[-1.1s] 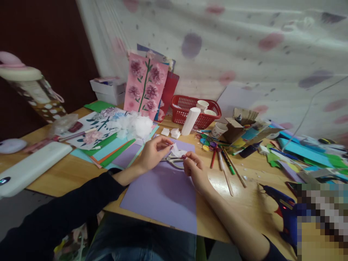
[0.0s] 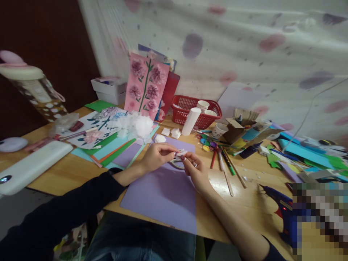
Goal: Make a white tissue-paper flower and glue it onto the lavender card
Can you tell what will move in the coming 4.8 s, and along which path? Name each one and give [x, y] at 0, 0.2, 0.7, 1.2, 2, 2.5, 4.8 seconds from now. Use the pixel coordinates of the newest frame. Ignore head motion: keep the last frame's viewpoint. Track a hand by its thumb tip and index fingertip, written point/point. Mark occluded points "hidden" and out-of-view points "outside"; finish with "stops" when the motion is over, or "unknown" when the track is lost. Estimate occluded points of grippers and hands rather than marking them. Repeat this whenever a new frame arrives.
small folded white tissue piece: [181, 153] [181, 153] [182, 153] [180, 151] [181, 152] [181, 153] [159, 151]
left hand: [175, 154]/[179, 154] [176, 154]/[180, 154] [176, 156]/[181, 155] [175, 151]/[174, 149] [166, 143]/[172, 144] [177, 156]/[179, 157] [172, 152]/[175, 149]
right hand: [182, 157]/[181, 160] [182, 157]/[181, 160] [182, 157]/[181, 161] [183, 157]/[183, 160] [184, 156]/[183, 163] [182, 157]/[179, 160] [191, 134]/[180, 133]

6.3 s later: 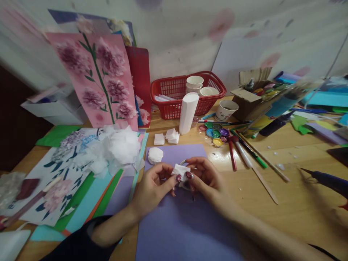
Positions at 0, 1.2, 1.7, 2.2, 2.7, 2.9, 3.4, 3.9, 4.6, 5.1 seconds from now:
small folded white tissue piece: [181, 174] [181, 184] [165, 173] [182, 190] [182, 192] [182, 191] [181, 187] [178, 178] [182, 188] [181, 191]
left hand: [181, 177]/[176, 176] [178, 184]/[175, 192] [162, 173]/[160, 182] [181, 192]/[179, 203] [181, 194]/[179, 202] [182, 193]/[179, 203] [175, 187]/[173, 196] [164, 175]/[162, 184] [177, 187]/[175, 197] [178, 190]/[175, 199]
right hand: [189, 175]/[188, 164] [189, 184]/[189, 194] [198, 172]/[199, 180] [186, 194]/[187, 207] [185, 194]/[188, 207] [184, 195]/[186, 206] [189, 186]/[191, 199] [195, 176]/[195, 188] [190, 190]/[194, 202] [185, 192]/[192, 204]

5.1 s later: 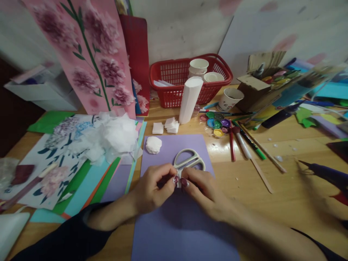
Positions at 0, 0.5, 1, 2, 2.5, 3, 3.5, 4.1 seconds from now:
small folded white tissue piece: [179, 180] [180, 180] [180, 182] [178, 178] [178, 174] [177, 167] [179, 167] hidden
white-handled scissors: [187, 162] [187, 162] [187, 162] [187, 162] [187, 162] [187, 162] [187, 162] [173, 179]
left hand: [176, 178]/[172, 187] [177, 183]/[175, 186] [178, 188]/[175, 188] [177, 185]/[173, 187] [175, 178]/[170, 180] [168, 162]/[165, 171] [169, 166]/[167, 171] [118, 136]/[111, 129]
right hand: [183, 181]/[189, 193] [183, 182]/[190, 192] [183, 182]/[190, 193] [182, 178]/[186, 188] [183, 179]/[185, 187] [189, 170]/[191, 180] [192, 169]/[193, 174] [179, 181]/[175, 170]

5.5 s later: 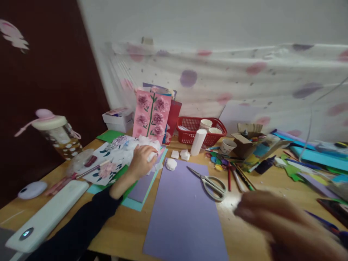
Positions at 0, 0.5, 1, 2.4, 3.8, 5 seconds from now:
round white tissue-paper flower: [171, 164] [171, 164] [171, 164] [170, 173] [172, 170] [182, 175]
lavender card sheet: [186, 210] [186, 210] [186, 210] [186, 210] [186, 210] [164, 214]
white-handled scissors: [209, 183] [209, 183] [209, 183] [209, 182] [209, 182] [234, 195]
left hand: [154, 156]/[156, 154] [182, 205]/[182, 185] unknown

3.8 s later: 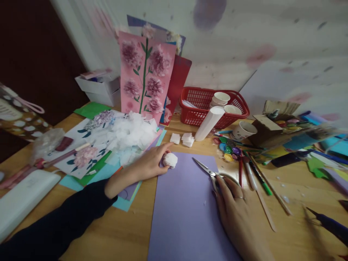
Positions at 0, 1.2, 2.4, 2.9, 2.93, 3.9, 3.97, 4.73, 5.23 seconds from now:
round white tissue-paper flower: [171, 159] [191, 177] [187, 154] [143, 90] [142, 92] hidden hidden hidden hidden
lavender card sheet: [188, 208] [157, 215] [205, 210] [199, 138] [198, 139] [232, 246] [230, 244] [211, 245] [205, 250]
white-handled scissors: [216, 178] [247, 197] [259, 210] stops
left hand: [167, 166]/[174, 145] [181, 174]/[190, 160] [178, 159]/[178, 143] [154, 119]/[147, 96] [154, 120]/[148, 97] [195, 178]/[211, 157] [195, 178]/[211, 158] [195, 182]/[227, 168] [211, 180]/[206, 185]
right hand: [216, 193]/[215, 178] [258, 210]/[253, 198] [275, 215]/[267, 201] [268, 242]/[254, 239] [275, 244]/[260, 239] [223, 179]/[231, 168] [223, 180]/[232, 170] [233, 173]/[234, 183] [218, 169]/[227, 188]

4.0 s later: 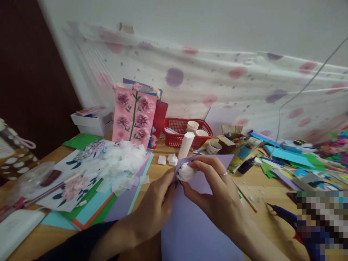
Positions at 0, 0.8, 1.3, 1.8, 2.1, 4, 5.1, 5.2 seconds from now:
round white tissue-paper flower: [186, 172] [189, 179] [186, 184] [182, 178] [184, 181] [172, 181] [163, 183] [163, 183]
lavender card sheet: [197, 216] [187, 220] [185, 226] [182, 226] [179, 231] [192, 226] [171, 236] [172, 236]
left hand: [176, 183]/[185, 167] [176, 185]/[194, 171] [184, 179]/[184, 187] [181, 171]/[181, 182] [186, 179]/[187, 177] [166, 180]/[172, 173] [169, 189]/[162, 176] [169, 189]/[162, 175]
right hand: [190, 178]/[190, 168] [192, 170]/[196, 178] [185, 170]/[194, 183] [187, 176]/[193, 180] [185, 173]/[189, 182] [183, 189]/[177, 185] unknown

